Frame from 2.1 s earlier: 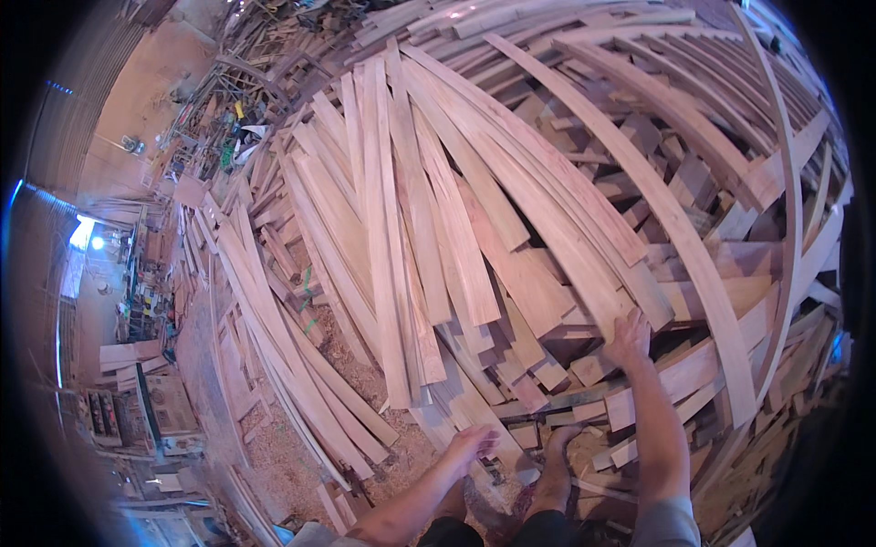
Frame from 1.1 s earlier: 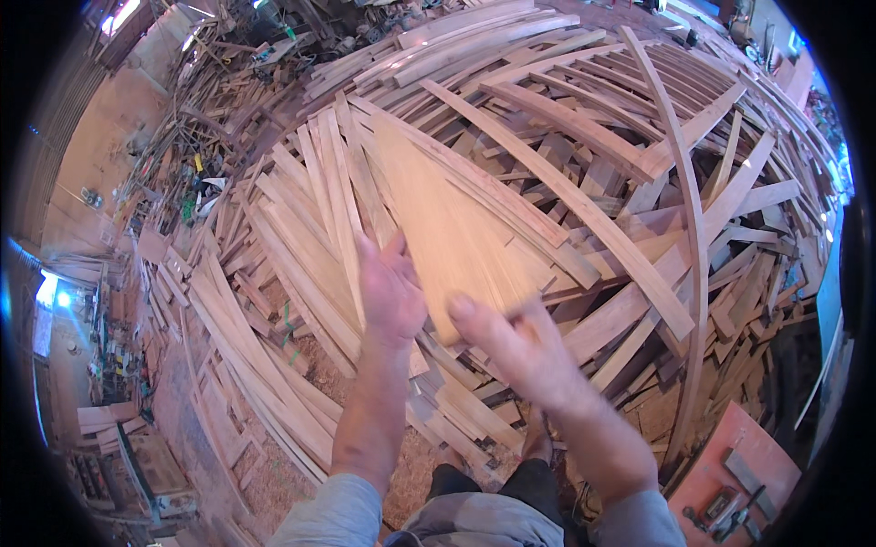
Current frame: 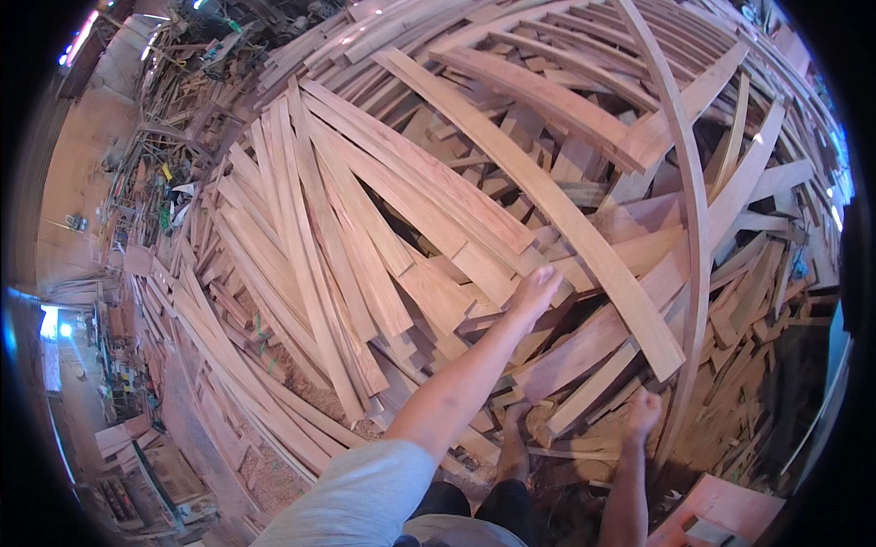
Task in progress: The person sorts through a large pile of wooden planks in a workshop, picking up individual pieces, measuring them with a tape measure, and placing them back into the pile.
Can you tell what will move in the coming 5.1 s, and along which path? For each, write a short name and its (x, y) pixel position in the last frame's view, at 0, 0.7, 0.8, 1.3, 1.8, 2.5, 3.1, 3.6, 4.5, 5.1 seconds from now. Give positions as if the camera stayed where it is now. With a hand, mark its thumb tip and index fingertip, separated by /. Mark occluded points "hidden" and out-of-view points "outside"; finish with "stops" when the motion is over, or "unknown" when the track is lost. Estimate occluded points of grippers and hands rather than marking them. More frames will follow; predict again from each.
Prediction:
reddish knotted wooden plank: (424, 167) (416, 186) (417, 203) (300, 371) (343, 375) (344, 389) (402, 334) (558, 214) (532, 174) (532, 174)
long pale wooden plank: (431, 198) (431, 198) (431, 198) (431, 198) (431, 198) (431, 198) (431, 198) (431, 198) (382, 306) (424, 298)
left hand: (551, 275)/(550, 275) (429, 443)/(434, 444) (436, 433)/(442, 434) (406, 386)/(427, 382) (434, 394)/(447, 386) (430, 395)/(437, 386) (474, 378)/(475, 364) (559, 360)/(559, 349) (413, 379)/(429, 381) (477, 370)/(486, 370)
right hand: (636, 384)/(635, 382) (509, 272)/(522, 247) (491, 302)/(504, 280) outside/(489, 539) (521, 544)/(518, 533) outside/(532, 546) (594, 500)/(587, 497) (694, 382)/(709, 383) (512, 489)/(502, 473) (570, 499)/(582, 493)

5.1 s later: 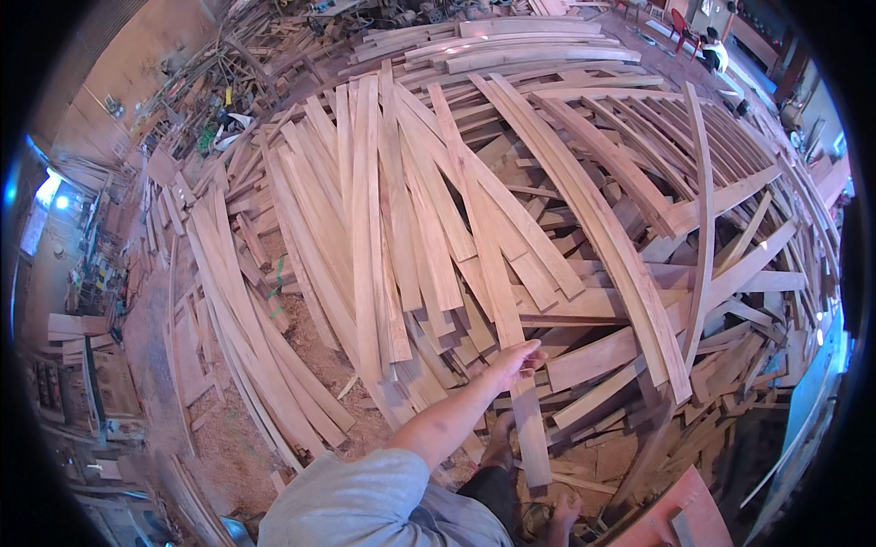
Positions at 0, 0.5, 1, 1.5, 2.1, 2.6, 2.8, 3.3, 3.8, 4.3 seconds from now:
long pale wooden plank: (495, 280) (492, 286) (503, 295) (585, 261) (608, 190) stops
narrow pale wooden plank: (364, 226) (364, 226) (364, 226) (364, 226) (364, 226) (364, 226) (364, 226) (369, 253) (377, 228) (377, 228)
orange-brown wooden plank: (389, 273) (389, 273) (389, 273) (389, 273) (389, 273) (389, 273) (389, 273) (389, 273) (396, 264) (403, 187)
left hand: (535, 344)/(539, 348) (457, 380)/(459, 385) (510, 323)/(511, 325) (604, 297)/(601, 297) (443, 398)/(445, 402) (372, 454)/(371, 460) (372, 396)/(364, 398) (384, 363)/(378, 368) (387, 413)/(391, 419) (361, 416)/(371, 421)
right hand: (564, 493)/(570, 493) (537, 475)/(536, 485) (561, 496)/(557, 497) (650, 461)/(638, 472) (557, 330)/(570, 322) (534, 281)/(546, 273) (489, 303)/(498, 291) (411, 383)/(420, 380) (407, 364)/(376, 374) (327, 177)/(256, 211)

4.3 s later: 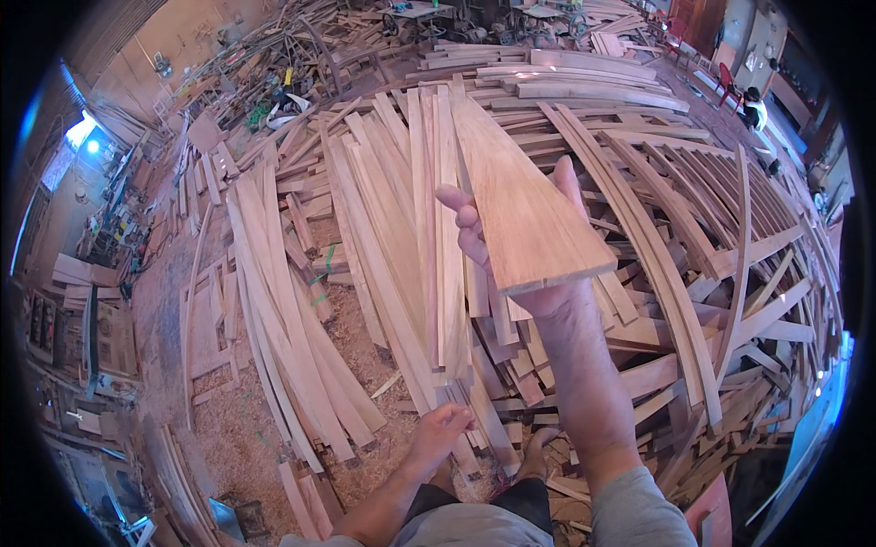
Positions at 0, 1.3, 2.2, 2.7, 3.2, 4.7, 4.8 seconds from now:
orange-brown wooden plank: (517, 198) (623, 281) (681, 307) stops
pink grained wooden plank: (507, 248) (507, 248) (507, 248) (505, 251) (508, 288) (640, 311) (653, 309)
left hand: (466, 412)/(474, 418) (640, 337)/(640, 336) (452, 423)/(452, 425) (395, 483)/(395, 486) (460, 404)/(463, 407) (632, 451)/(632, 446) (642, 432)/(642, 427)
right hand: (569, 172)/(473, 181) (646, 448)/(669, 434) (536, 372)/(550, 361) (507, 313)/(521, 305) (520, 446)/(535, 440) outside/(597, 546) outside/(600, 544)

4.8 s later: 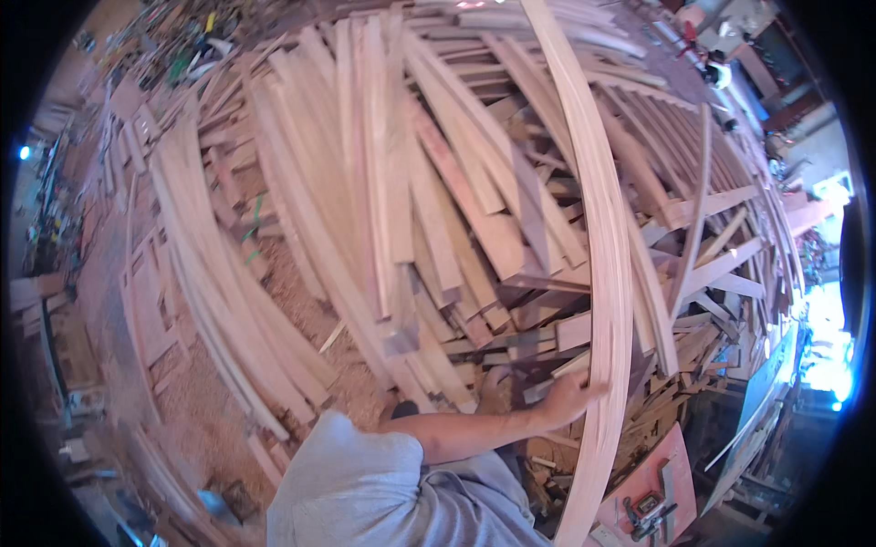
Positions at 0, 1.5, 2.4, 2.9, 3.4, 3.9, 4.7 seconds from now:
tape measure: hidden (625, 511) (609, 365) (625, 342) (626, 343) (626, 344) (639, 334)
left hand: (603, 387)/(601, 380) (476, 311)/(472, 308) (598, 367)/(601, 362) (610, 347)/(609, 351) (611, 348)/(609, 353) (611, 348)/(609, 352) (631, 337)/(629, 342)
right hand: (552, 497)/(570, 492) (612, 495)/(612, 498) (628, 364)/(627, 369) (644, 347)/(645, 340) (646, 346)/(644, 343) (646, 344)/(645, 342) (646, 344)/(661, 337)

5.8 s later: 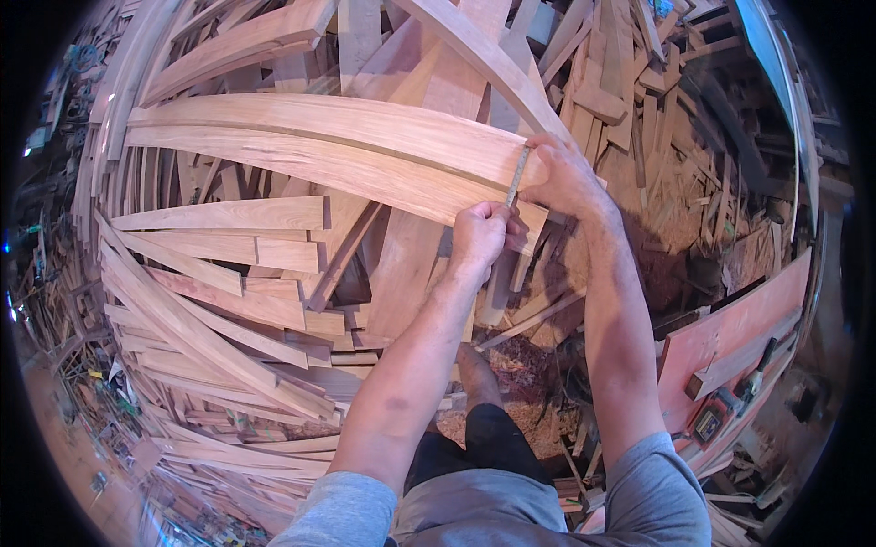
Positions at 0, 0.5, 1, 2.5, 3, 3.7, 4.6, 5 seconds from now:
tape measure: (515, 185) (515, 183) (499, 209) (518, 193) (687, 419) hidden hidden hidden
left hand: (508, 206)/(517, 214) (507, 206)/(516, 214) (494, 210)/(490, 195) (505, 229)/(516, 232) (644, 433)/(644, 426) (351, 423)/(344, 413) (392, 476)/(396, 476) (367, 485)/(372, 486)
right hand: (529, 192)/(539, 157) (529, 195)/(539, 158) (518, 217)/(520, 208) (552, 153)/(543, 149) (514, 314)/(518, 306) (331, 333)/(331, 319) (366, 417)/(378, 403) (395, 448)/(405, 433)

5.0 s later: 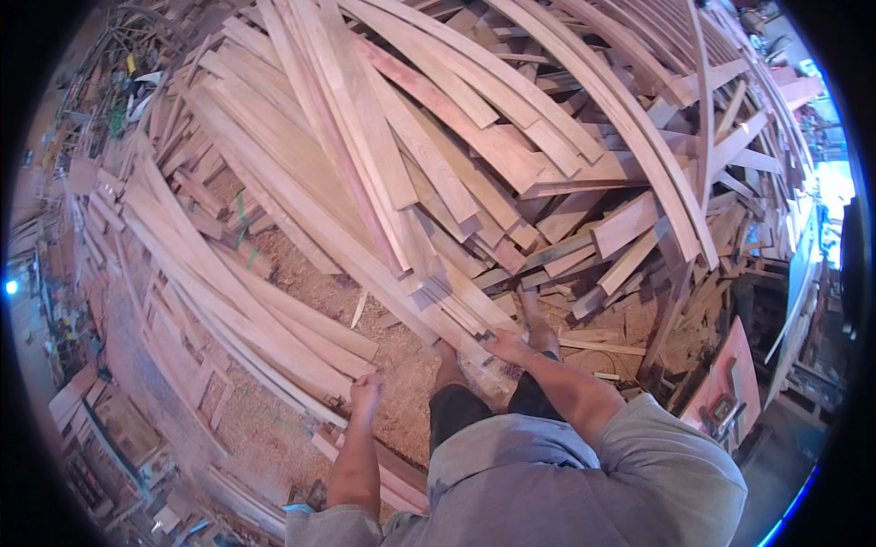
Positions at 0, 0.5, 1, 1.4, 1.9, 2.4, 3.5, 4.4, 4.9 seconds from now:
brownish tan wooden plank: (365, 103) (365, 103) (365, 103) (365, 103) (376, 127) (372, 145) (479, 141) (579, 112) (579, 112)
left hand: (378, 374)/(382, 379) (491, 365)/(479, 348) (419, 383)/(422, 388) (440, 411)/(446, 413) (435, 431)/(440, 433) (432, 401)/(434, 398) (522, 204)/(522, 205) (479, 338)/(468, 343) (454, 431)/(453, 428)
right hand: (487, 343)/(496, 338) (580, 301)/(583, 302) (518, 325)/(527, 321) (433, 258)/(446, 260) (414, 191)/(423, 195) (410, 265)/(431, 251) (617, 393)/(618, 392) (566, 171)/(575, 163) (522, 100)/(536, 98)

